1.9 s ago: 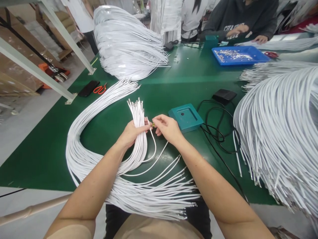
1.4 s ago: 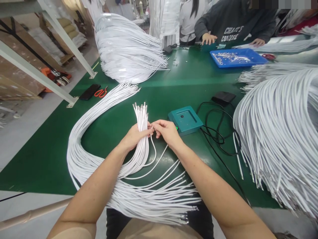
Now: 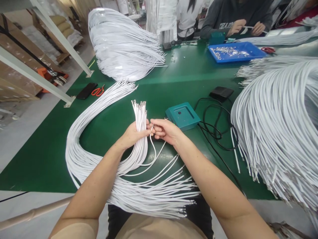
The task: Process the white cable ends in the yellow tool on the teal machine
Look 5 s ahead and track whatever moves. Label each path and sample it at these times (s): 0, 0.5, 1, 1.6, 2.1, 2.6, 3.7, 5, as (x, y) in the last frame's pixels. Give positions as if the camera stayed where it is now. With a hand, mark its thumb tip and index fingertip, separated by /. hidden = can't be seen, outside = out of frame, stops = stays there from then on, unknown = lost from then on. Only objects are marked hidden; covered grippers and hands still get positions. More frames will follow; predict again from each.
single white cable: (153, 163) (153, 163) (153, 163) (153, 163) (153, 163) (153, 163) (148, 142) (152, 148)
left hand: (152, 131)/(150, 124) (149, 129)/(148, 119) (148, 129)/(147, 121) (148, 129)/(146, 123) (148, 130)/(147, 124) (143, 127)/(142, 119) (148, 127)/(145, 123) (153, 132)/(148, 127)
right hand: (151, 119)/(151, 127) (151, 123)/(150, 127) (160, 121)/(159, 123) (161, 122)/(157, 122) (161, 118)/(160, 111) (145, 136)/(143, 135) (150, 132)/(151, 136) (151, 120)/(154, 129)

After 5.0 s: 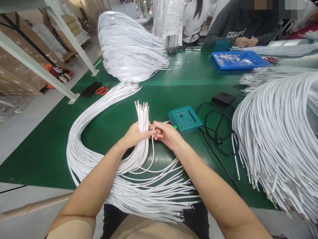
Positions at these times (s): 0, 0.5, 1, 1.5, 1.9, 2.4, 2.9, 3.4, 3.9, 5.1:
left hand: (155, 133)/(150, 128) (152, 132)/(153, 123) (150, 130)/(149, 122) (150, 130)/(148, 124) (151, 131)/(149, 125) (146, 128)/(144, 119) (147, 126)/(147, 121) (150, 127)/(146, 124) (152, 131)/(148, 126) (150, 130)/(150, 121)
right hand: (153, 121)/(156, 130) (154, 126)/(152, 129) (161, 123)/(159, 124) (162, 123)/(159, 124) (167, 117)/(167, 106) (144, 143)/(146, 143) (147, 145)/(151, 152) (150, 127)/(152, 132) (151, 124)/(151, 127) (151, 125)/(152, 129)

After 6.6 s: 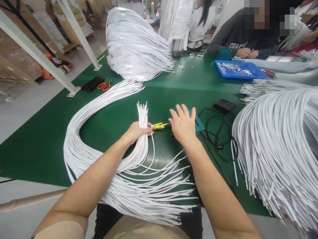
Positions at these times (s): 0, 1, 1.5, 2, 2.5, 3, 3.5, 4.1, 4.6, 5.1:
single white cable: hidden (146, 164) (150, 146) (154, 149) (154, 150) (154, 148) (153, 149) (152, 150) (154, 150) (150, 148)
left hand: (154, 130)/(151, 125) (150, 127)/(149, 122) (150, 125)/(148, 121) (157, 131)/(152, 127) (158, 132)/(153, 128) (157, 131)/(155, 123) (153, 130)/(154, 122) (152, 130)/(150, 123) (152, 132)/(151, 124) (149, 128)/(149, 118)
right hand: (170, 118)/(170, 111) (145, 159)/(151, 162) (149, 139)/(153, 145) (156, 124)/(155, 126) (159, 117)/(157, 127) (158, 120)/(156, 126) (156, 126)/(156, 129) (165, 124)/(163, 126) (168, 120)/(170, 111) (173, 138)/(170, 114)

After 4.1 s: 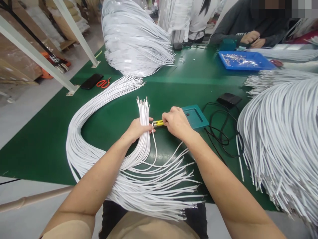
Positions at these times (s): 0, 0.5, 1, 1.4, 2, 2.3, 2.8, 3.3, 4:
left hand: (155, 128)/(153, 120) (154, 129)/(154, 121) (152, 126)/(151, 115) (156, 126)/(154, 121) (152, 121)/(151, 118) (157, 126)/(153, 123) stops
right hand: (168, 121)/(166, 123) (171, 116)/(172, 107) (177, 134)/(173, 110) (179, 130)/(173, 110) (156, 143)/(156, 146) (160, 115)/(159, 118) (157, 119)/(158, 121) (160, 116)/(160, 122) (159, 117)/(161, 123)

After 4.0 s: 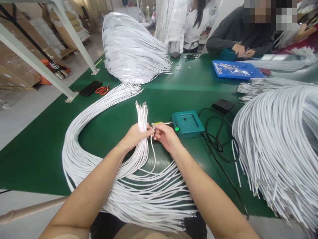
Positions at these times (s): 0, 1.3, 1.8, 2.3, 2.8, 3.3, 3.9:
single white cable: (154, 151) (154, 153) (154, 147) (155, 147) (154, 148) (151, 140) hidden
left hand: (154, 131)/(151, 130) (151, 131)/(152, 122) (150, 130)/(149, 122) (152, 130)/(150, 123) (150, 131)/(149, 123) (150, 130)/(150, 120) (149, 127)/(150, 124)
right hand: (156, 123)/(158, 129) (152, 128)/(152, 130) (164, 124)/(161, 126) (164, 123)/(162, 126) (169, 119)/(172, 110) (143, 155)/(146, 159) (143, 175)/(148, 177)

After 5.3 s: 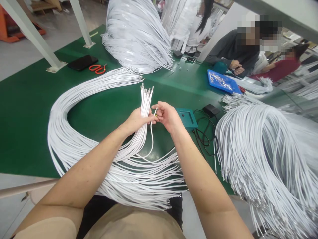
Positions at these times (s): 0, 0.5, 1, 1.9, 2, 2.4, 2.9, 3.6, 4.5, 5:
right hand: (158, 102)/(155, 108) (159, 106)/(155, 109) (159, 107)/(158, 112) (157, 115)/(155, 119) (157, 116)/(155, 120) (163, 118)/(163, 117) (164, 116)/(162, 118) (161, 119)/(159, 115) (157, 115)/(158, 119) (149, 138)/(148, 140)

